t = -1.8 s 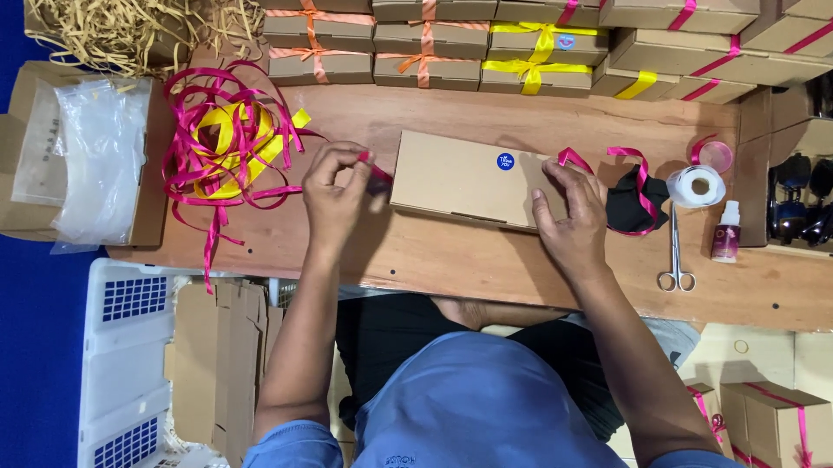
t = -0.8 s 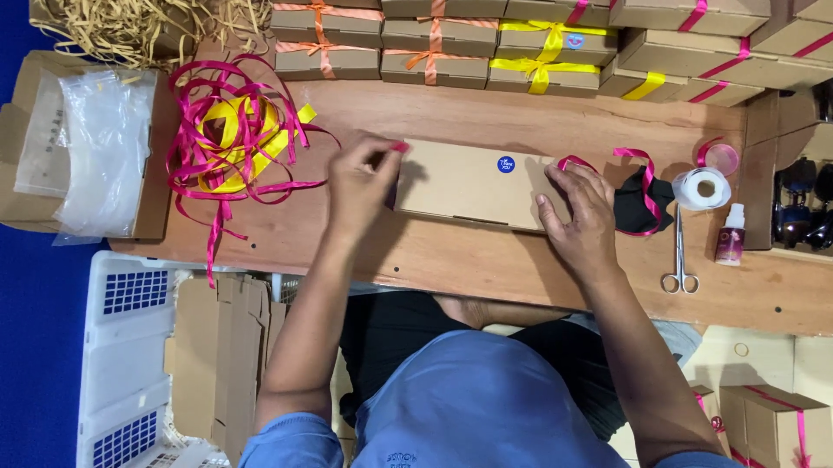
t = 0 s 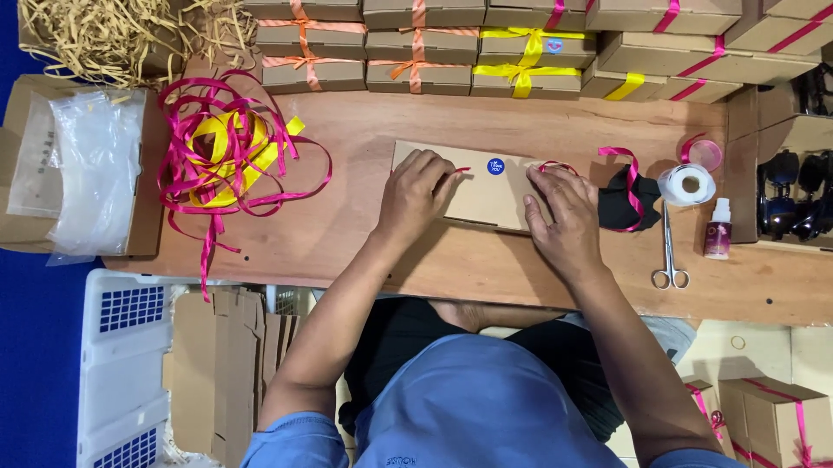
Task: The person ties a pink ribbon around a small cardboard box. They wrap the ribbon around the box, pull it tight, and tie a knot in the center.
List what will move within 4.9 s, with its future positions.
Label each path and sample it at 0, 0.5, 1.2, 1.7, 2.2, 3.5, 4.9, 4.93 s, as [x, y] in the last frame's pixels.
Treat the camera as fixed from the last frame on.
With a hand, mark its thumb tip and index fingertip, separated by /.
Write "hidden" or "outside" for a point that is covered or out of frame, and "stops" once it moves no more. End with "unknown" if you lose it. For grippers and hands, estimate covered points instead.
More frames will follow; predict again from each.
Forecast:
pink ribbon strip: [458, 170] [406, 160] [468, 169] [483, 172] [497, 166] [486, 164] stops
left hand: [458, 176]/[452, 176] [419, 163]/[409, 166] [471, 173]/[468, 170] [476, 176]/[472, 174] [475, 177]/[472, 175] [478, 177]/[477, 171] stops
right hand: [526, 195]/[527, 169] [527, 195]/[535, 164] [527, 195]/[530, 165] [536, 174]/[525, 159] [510, 170]/[493, 151] [494, 177]/[492, 170] [491, 182]/[495, 179] [491, 182]/[496, 179]

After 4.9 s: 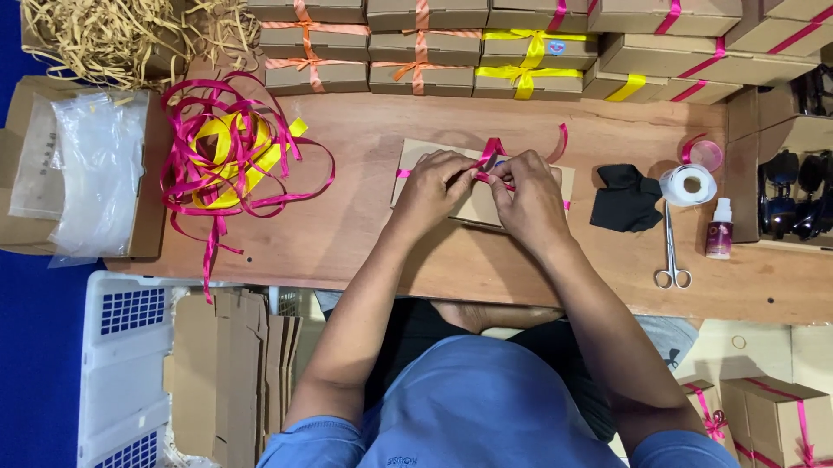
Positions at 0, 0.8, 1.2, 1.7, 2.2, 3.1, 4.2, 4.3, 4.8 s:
cardboard box with round blue sticker: [483, 187] [483, 187] [483, 187] [483, 187] [483, 187] [483, 187] [489, 194] [490, 195] [502, 197]
pink ribbon strip: [488, 164] [473, 176] [473, 173] [483, 180] [491, 178] [477, 185] [478, 191] stops
left hand: [471, 175]/[478, 169] [460, 184]/[458, 179] [464, 175]/[461, 170] [486, 174]/[489, 168] [495, 169]/[503, 148] [461, 203]/[474, 190] [454, 233]/[468, 200] [454, 234]/[467, 201] [461, 236]/[477, 198]
right hand: [491, 182]/[495, 178] [497, 181]/[499, 182] [477, 198]/[488, 196] [470, 204]/[477, 203] [468, 205]/[475, 205] [476, 220]/[469, 210] [519, 156]/[515, 149] [522, 154]/[518, 147] [530, 142]/[529, 130]

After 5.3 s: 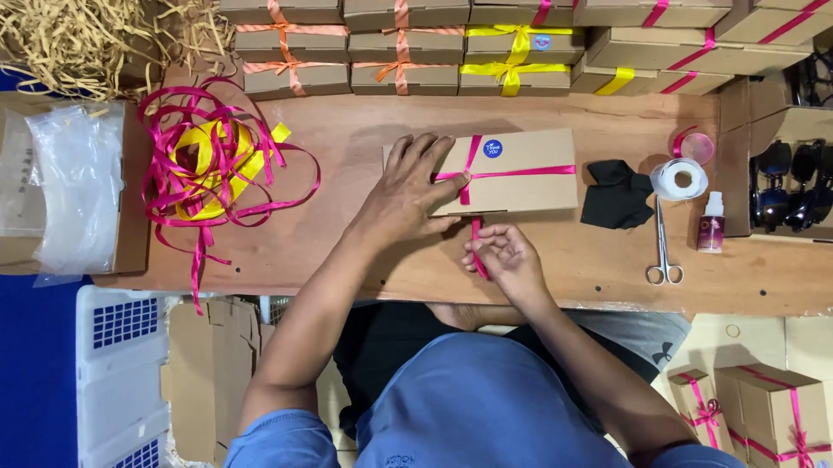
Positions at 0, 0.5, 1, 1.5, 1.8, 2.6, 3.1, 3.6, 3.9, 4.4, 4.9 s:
cardboard box with round blue sticker: [480, 174] [478, 188] stops
pink ribbon strip: [469, 177] [469, 188] [469, 190] [476, 192] stops
left hand: [453, 222]/[463, 183] [462, 231]/[466, 195] [464, 199]/[457, 199] [473, 197]/[470, 192] [471, 200]/[470, 198] [471, 196]/[468, 196] [472, 198]/[470, 198] [472, 208]/[472, 201] [475, 222]/[475, 201] [477, 219]/[477, 200] [477, 214]/[477, 201]
right hand: [476, 244]/[483, 230] [477, 250]/[469, 241] [482, 221]/[481, 214] [485, 207]/[481, 200] stops

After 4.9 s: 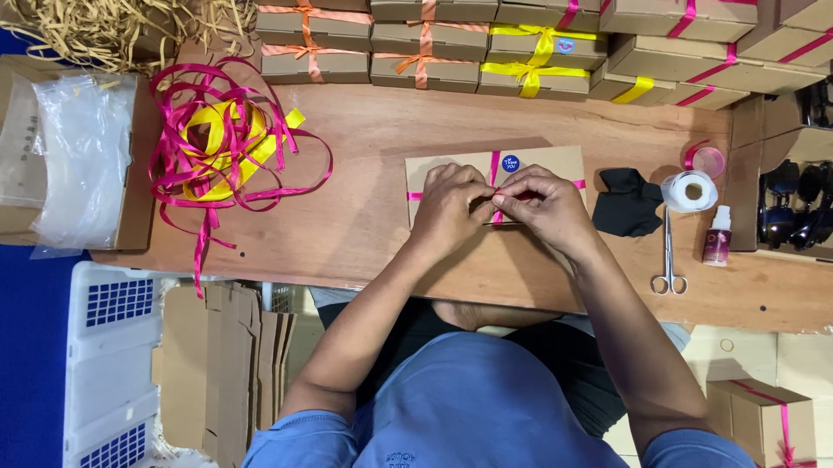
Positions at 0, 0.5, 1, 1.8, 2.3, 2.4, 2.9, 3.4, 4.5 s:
left hand: [492, 211]/[492, 198] [488, 203]/[489, 197] [487, 201]/[490, 196] [483, 194]/[486, 189] [485, 194]/[491, 188] [484, 195]/[491, 186] [482, 208]/[491, 174] [480, 200]/[493, 176] [480, 197]/[488, 186]
right hand: [499, 202]/[499, 196] [499, 201]/[496, 190] [510, 192]/[507, 189] [495, 200]/[507, 206] [490, 201]/[497, 211] [489, 201]/[497, 209] [502, 210]/[506, 204] [496, 197]/[495, 175] [493, 191]/[494, 187]

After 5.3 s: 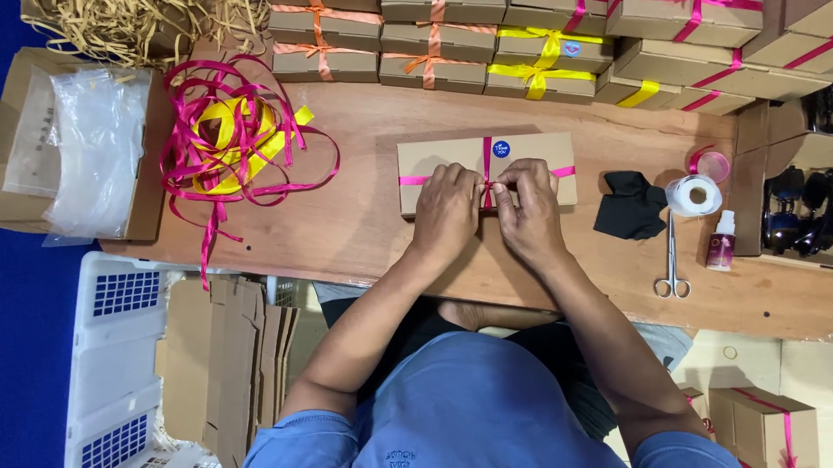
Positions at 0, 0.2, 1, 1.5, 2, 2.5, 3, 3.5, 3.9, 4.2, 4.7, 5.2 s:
left hand: [477, 190]/[476, 188] [476, 189]/[475, 186] [484, 181]/[482, 171] [484, 182]/[481, 172] [481, 190]/[477, 189] [479, 195]/[475, 192] [479, 196]/[475, 195] [478, 187]/[476, 186] [484, 187]/[480, 181] [483, 186]/[479, 181] [478, 183]/[479, 180] [479, 189]/[480, 170]
right hand: [497, 184]/[501, 185] [492, 188]/[495, 189] [489, 187]/[492, 188] [491, 185]/[493, 188] [493, 180]/[497, 180] [492, 178]/[496, 177] [491, 176]/[494, 176] [489, 177]/[492, 177] [493, 178]/[491, 174] [490, 190]/[491, 169] [484, 185]/[484, 171] [489, 180]/[488, 164]

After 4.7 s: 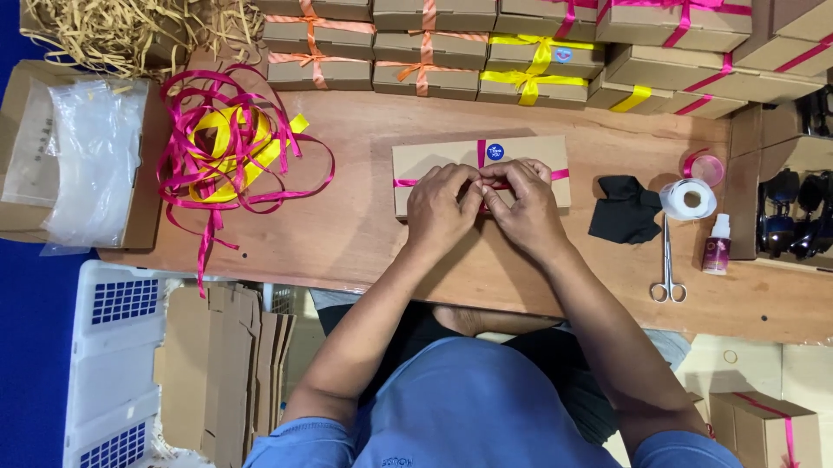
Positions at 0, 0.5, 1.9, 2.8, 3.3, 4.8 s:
right hand: [481, 190]/[481, 176] [486, 184]/[485, 169] [493, 183]/[489, 181] [488, 190]/[486, 188] stops

